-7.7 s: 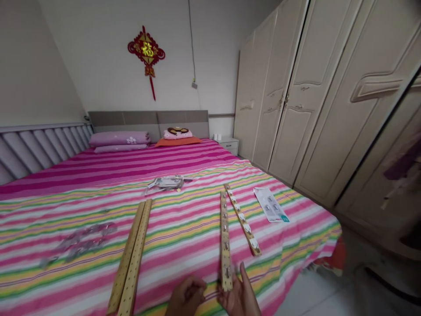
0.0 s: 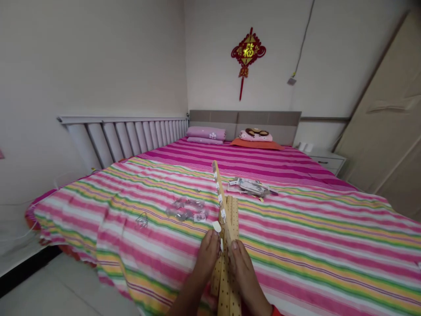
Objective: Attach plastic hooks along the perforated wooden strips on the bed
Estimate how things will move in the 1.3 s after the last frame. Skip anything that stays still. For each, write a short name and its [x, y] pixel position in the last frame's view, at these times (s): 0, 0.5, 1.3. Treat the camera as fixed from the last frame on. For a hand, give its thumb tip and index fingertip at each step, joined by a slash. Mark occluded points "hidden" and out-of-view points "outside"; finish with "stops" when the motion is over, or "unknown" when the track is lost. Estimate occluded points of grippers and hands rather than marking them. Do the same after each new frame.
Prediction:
perforated wooden strip: [222, 206] [213, 204] [212, 210]
white plastic hook: [216, 226] [197, 220] [188, 233]
left hand: [218, 229]/[222, 238] [196, 220]/[196, 228] [206, 208]/[207, 217]
right hand: [233, 245]/[231, 237] [222, 239]/[219, 239] [223, 246]/[221, 243]

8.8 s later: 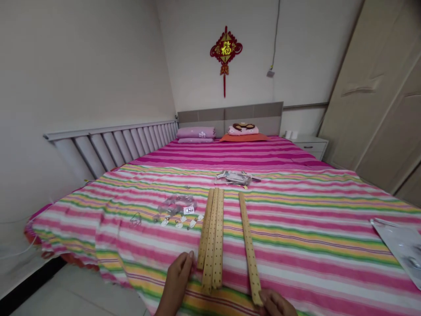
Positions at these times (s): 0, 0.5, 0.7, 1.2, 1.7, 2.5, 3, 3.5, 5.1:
perforated wooden strip: [249, 244] [255, 232] stops
white plastic hook: [179, 226] [179, 226] [184, 220] [229, 248] [256, 261] [258, 287] [259, 289] [258, 290] [254, 271]
left hand: [193, 252]/[191, 269] [190, 227]/[190, 228] [190, 225]/[190, 225] [225, 246]/[221, 249] [258, 268]/[255, 272] [251, 278]/[249, 284] [256, 276]/[253, 286] [260, 275]/[253, 289] [235, 268]/[232, 272]

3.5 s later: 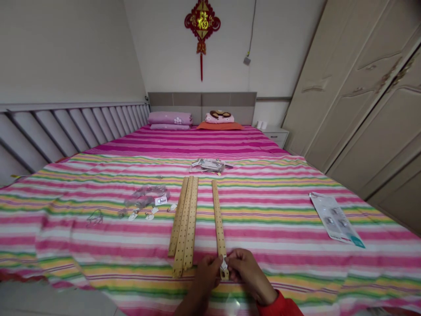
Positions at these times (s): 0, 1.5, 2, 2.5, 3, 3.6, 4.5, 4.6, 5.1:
white plastic hook: [224, 264] [221, 250] stops
white plastic hook: [173, 207] [173, 207] [171, 208] [175, 200] [219, 225] [222, 230] stops
left hand: [226, 251]/[220, 264] [205, 250]/[202, 254] [168, 209]/[168, 210] [171, 204]/[171, 205] [213, 236]/[215, 232] [218, 224]/[217, 225] [219, 227]/[216, 229] stops

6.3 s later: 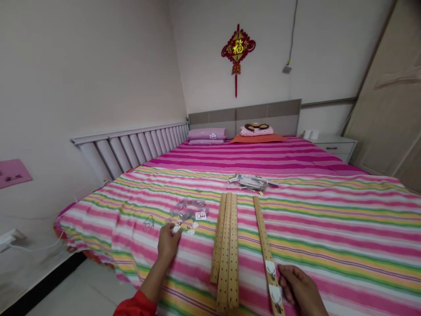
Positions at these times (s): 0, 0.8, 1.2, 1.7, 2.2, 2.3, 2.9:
white plastic hook: [176, 228] [181, 227] [182, 223] [196, 226] [207, 231] [207, 231] [201, 234]
left hand: [179, 228]/[175, 225] [180, 226]/[179, 229] [183, 224]/[181, 227] [197, 226]/[196, 226] [207, 229]/[204, 230] [208, 231]/[204, 230] [198, 232]/[196, 235]
right hand: [278, 260]/[282, 278] [278, 261]/[283, 276] [279, 261]/[283, 275] [268, 252]/[272, 263] [216, 229]/[211, 224] [215, 229]/[210, 226] [210, 237]/[208, 231]

